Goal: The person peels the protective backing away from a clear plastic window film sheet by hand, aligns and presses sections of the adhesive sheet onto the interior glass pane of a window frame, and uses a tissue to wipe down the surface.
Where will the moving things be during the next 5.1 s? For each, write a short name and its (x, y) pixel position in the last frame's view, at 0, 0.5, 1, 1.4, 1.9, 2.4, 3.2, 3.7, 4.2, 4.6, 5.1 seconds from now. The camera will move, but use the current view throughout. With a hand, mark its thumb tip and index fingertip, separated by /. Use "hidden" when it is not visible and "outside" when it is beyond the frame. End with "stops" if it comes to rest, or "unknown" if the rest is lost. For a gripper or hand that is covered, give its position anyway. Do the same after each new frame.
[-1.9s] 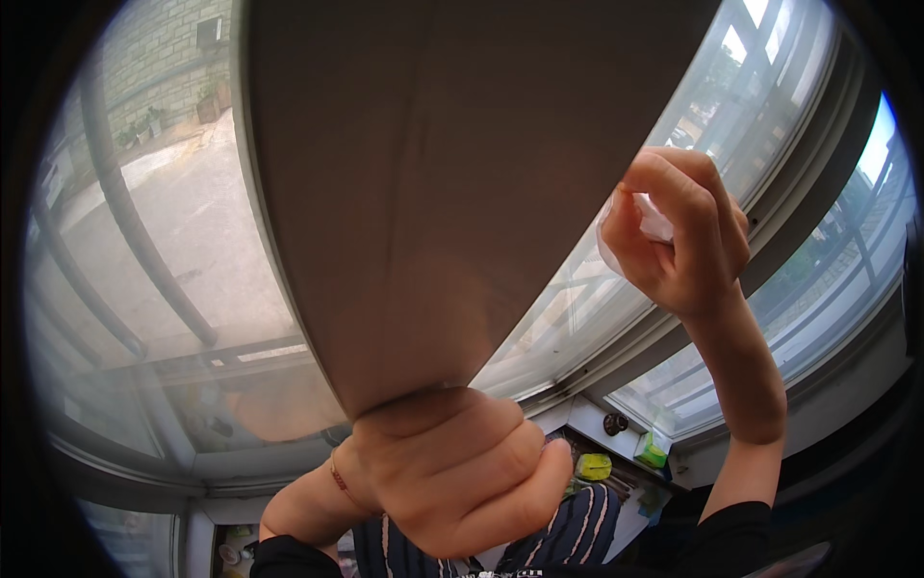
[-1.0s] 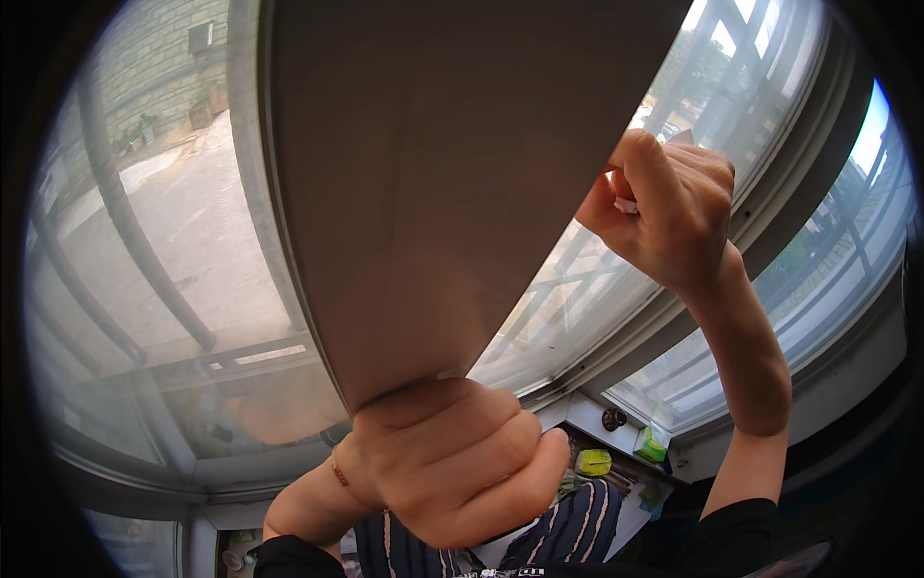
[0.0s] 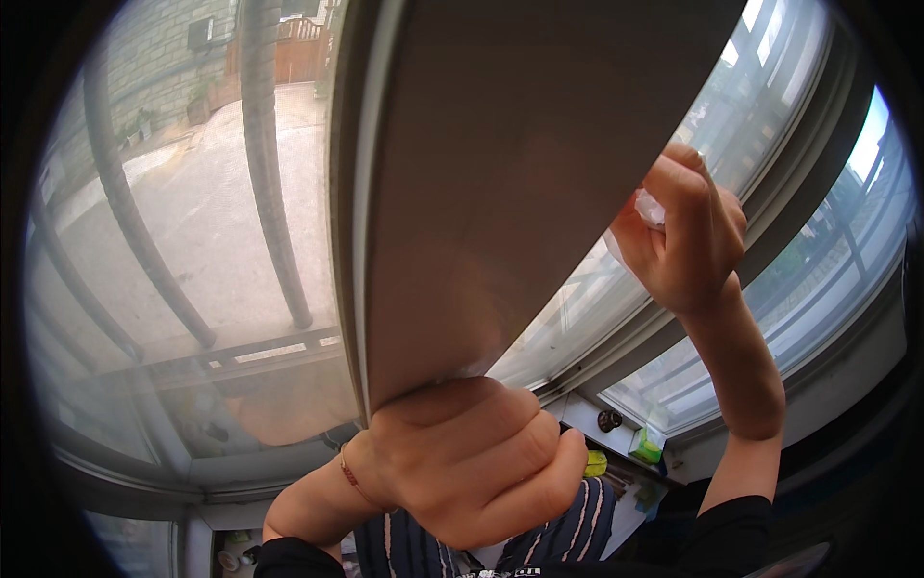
white tissue: (648, 211) (635, 202) (598, 241) (600, 243) (599, 243) (625, 241) (608, 269) (633, 212) (637, 217) (629, 213) (630, 211)
left hand: (546, 441)/(559, 439) (533, 443)/(558, 430) (579, 461)/(572, 434) (576, 470)/(569, 442) (573, 458)/(560, 441) (552, 437)/(564, 427) (534, 443)/(557, 438) (538, 457)/(552, 456) (536, 450)/(548, 449) (536, 450)/(542, 449) (536, 449)/(541, 452)
right hand: (609, 167)/(619, 171) (608, 152)/(623, 153) (581, 189)/(603, 190) (582, 195)/(600, 194) (586, 188)/(599, 186) (590, 185)/(609, 168) (604, 197)/(616, 198) (612, 162)/(612, 148) (605, 172)/(616, 156) (601, 159)/(595, 132) (611, 147)/(595, 133)

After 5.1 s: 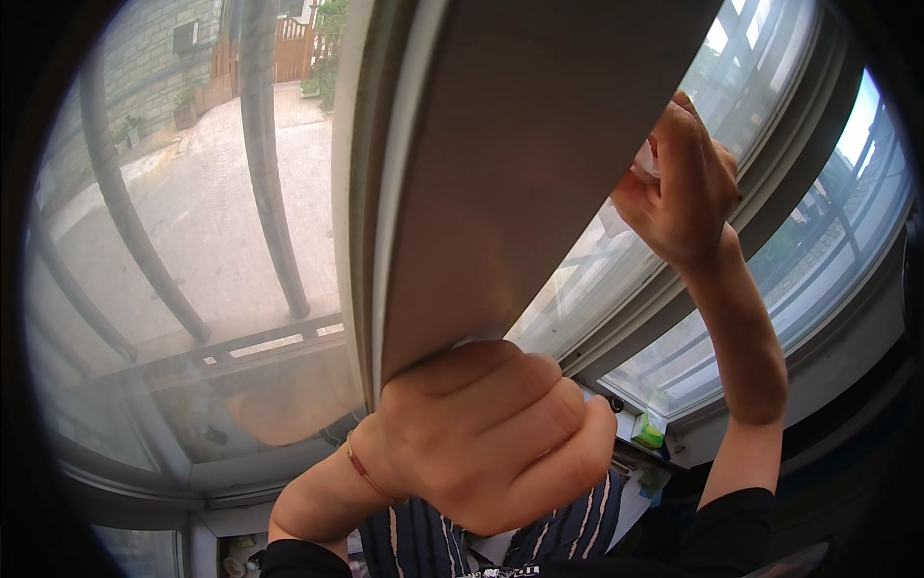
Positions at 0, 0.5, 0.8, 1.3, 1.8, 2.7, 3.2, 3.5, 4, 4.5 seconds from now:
white tissue: (642, 168) (643, 216) (623, 204) (624, 210) (613, 204) (627, 230) (620, 218) (621, 217) (639, 212) (635, 218)
left hand: (569, 414)/(578, 413) (570, 408)/(590, 397) (574, 402)/(588, 398) (571, 403)/(578, 386) (564, 400)/(569, 386) (590, 405)/(591, 387) (558, 403)/(580, 388) (565, 401)/(585, 386) (572, 390)/(595, 381) (574, 392)/(600, 386)
right hand: (618, 114)/(611, 90) (622, 151)/(638, 122) (605, 142)/(622, 144) (599, 141)/(615, 137) (587, 149)/(603, 141) (597, 173)/(611, 154) (599, 156)/(603, 145) (604, 147)/(615, 137) (615, 167)/(631, 151) (614, 141)/(626, 138)

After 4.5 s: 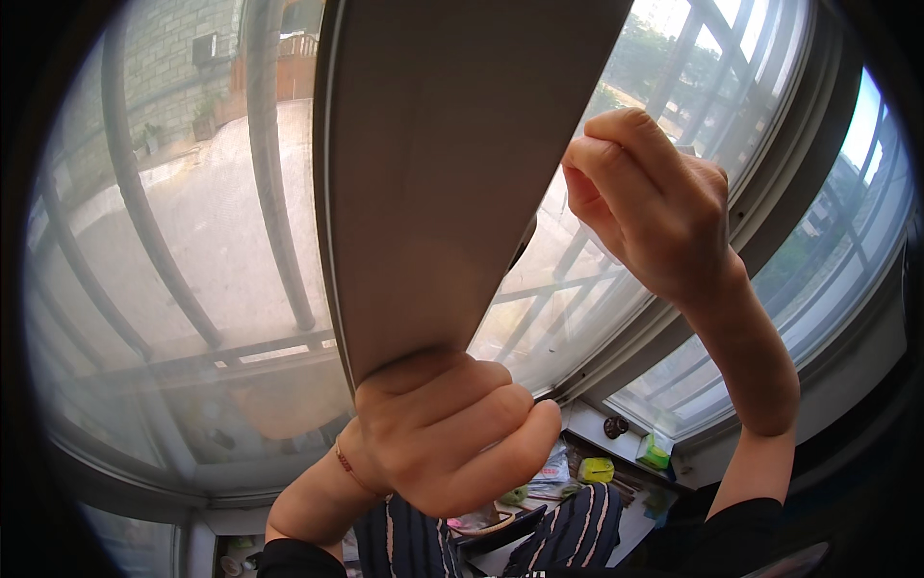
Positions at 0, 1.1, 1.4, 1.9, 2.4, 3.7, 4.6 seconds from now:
white tissue: (598, 241) (589, 212) (588, 206) (590, 181) (600, 199) (529, 194) (569, 231)
clear plastic film strip: hidden hidden hidden hidden (547, 159) (517, 157) (532, 187)
left hand: (519, 414)/(547, 410) (521, 212)/(546, 177) (516, 128)/(514, 114) (529, 109)/(525, 91) (542, 93)/(539, 93) (531, 98)/(523, 107) (524, 144)/(522, 153)
right hand: (577, 163)/(584, 160) (538, 155)/(571, 159) (518, 140)/(536, 125) (547, 105)/(562, 101) (595, 90)/(560, 122) (535, 94)/(531, 131) (573, 115)/(542, 180)

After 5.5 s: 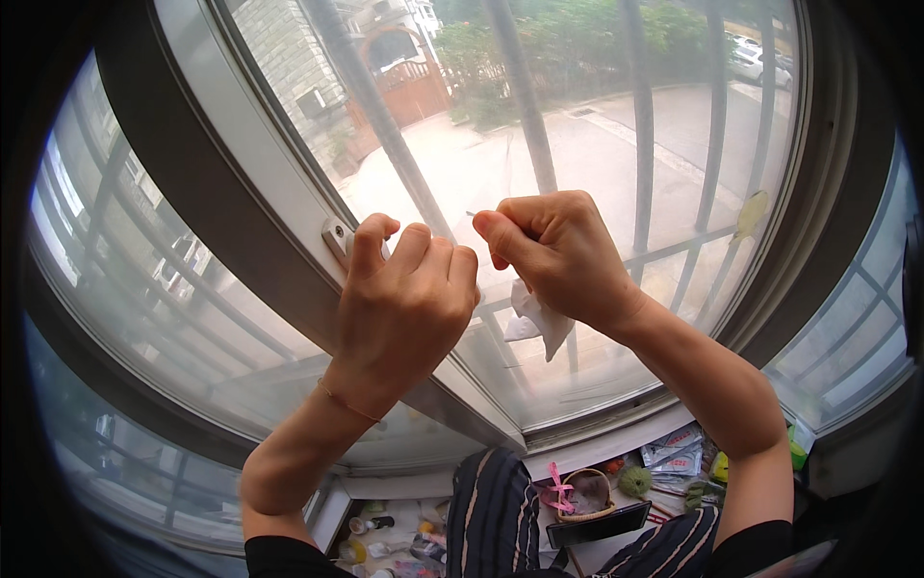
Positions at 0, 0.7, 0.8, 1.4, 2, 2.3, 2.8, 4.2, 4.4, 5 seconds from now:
white tissue: (539, 318) (572, 326) (573, 326) (560, 327) (516, 373) (505, 384) (554, 396) (551, 340) (558, 343) (639, 327)
clear plastic film strip: (481, 282) (508, 281) (507, 282) (496, 274) hidden hidden hidden (512, 320) (510, 318) (553, 336)
left hand: (451, 262)/(445, 279) (470, 291)/(450, 299) (466, 291)/(447, 298) (471, 297)/(461, 318) (510, 325)/(471, 327) (505, 351)/(465, 347) (519, 364)/(478, 357) (522, 345)/(493, 344) (506, 327)/(487, 341) (565, 343)/(541, 375)
right hand: (478, 215)/(502, 263) (523, 239)/(554, 293) (524, 240)/(556, 294) (583, 221)/(551, 280) (461, 339)/(505, 344) (471, 317)/(497, 334) (512, 333)/(539, 348) (511, 293)/(533, 311) (521, 292)/(552, 322) (556, 289)/(594, 310)

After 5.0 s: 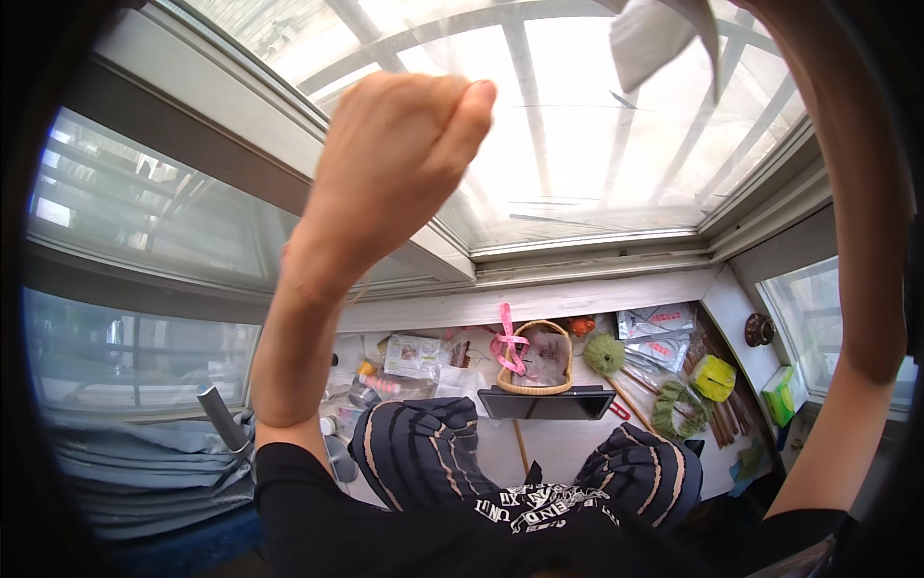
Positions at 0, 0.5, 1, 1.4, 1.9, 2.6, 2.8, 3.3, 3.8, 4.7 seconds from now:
white tissue: (660, 36) (524, 247) (493, 276) (542, 301) (489, 222) (585, 336) (497, 368) (552, 432) (653, 570) outside
clear plastic film strip: (440, 43) (372, 69) (402, 32) (382, 6) outside (435, 9) (459, 112) (483, 39) (736, 252) outside
left hand: (489, 81)/(442, 143) (407, 106)/(388, 178) (462, 122)/(462, 180) (439, 128)/(437, 205) (455, 148)/(456, 215) (621, 280)/(546, 298) unknown
right hand: outside (524, 106)/(452, 191) (498, 130)/(496, 187) (575, 150)/(496, 219) (460, 56)/(458, 103) (572, 139)/(576, 213) (539, 194)/(539, 265) (576, 221)/(578, 301) (690, 443)/(677, 478) outside

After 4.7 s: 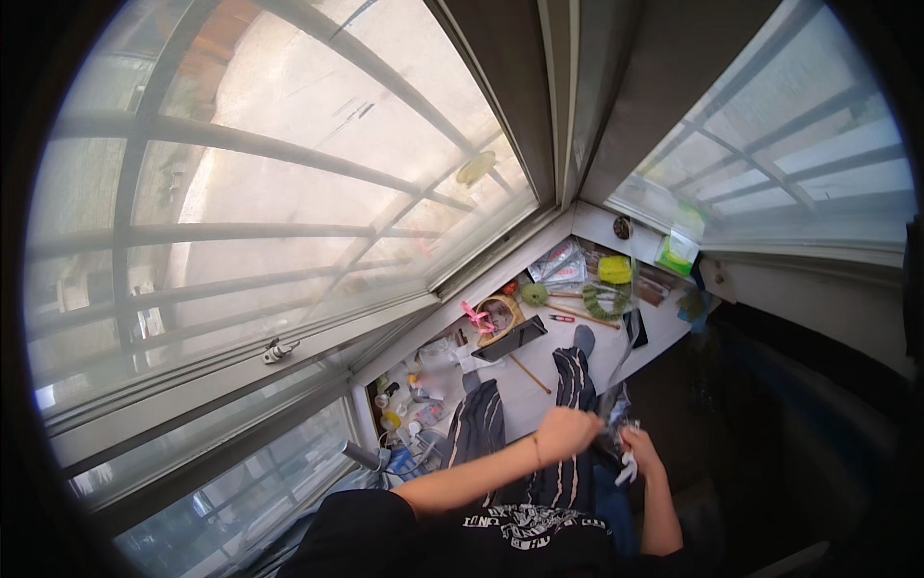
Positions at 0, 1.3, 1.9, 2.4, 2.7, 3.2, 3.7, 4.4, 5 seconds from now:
white tissue: (627, 467) (466, 457) (498, 471) (508, 468) (516, 462) (523, 470) (687, 500) (597, 444) (487, 419)
clear plastic film strip: (616, 397) (443, 413) (472, 404) (515, 423) (526, 424) (531, 429) (718, 481) hidden hidden
left hand: (594, 427)/(586, 430) (405, 380)/(421, 396) (465, 389)/(471, 377) (483, 391)/(514, 406) (520, 420)/(530, 413) (528, 416)/(527, 424) (529, 415)/(539, 422) (519, 417)/(526, 416) (304, 378)/(286, 353)
right hand: (622, 430)/(621, 442) (489, 427)/(490, 402) (502, 435)/(492, 415) (514, 432)/(523, 420) (538, 422)/(529, 430) (525, 442)/(537, 430) (721, 489)/(709, 486) (609, 407)/(595, 411) (500, 364)/(480, 377)

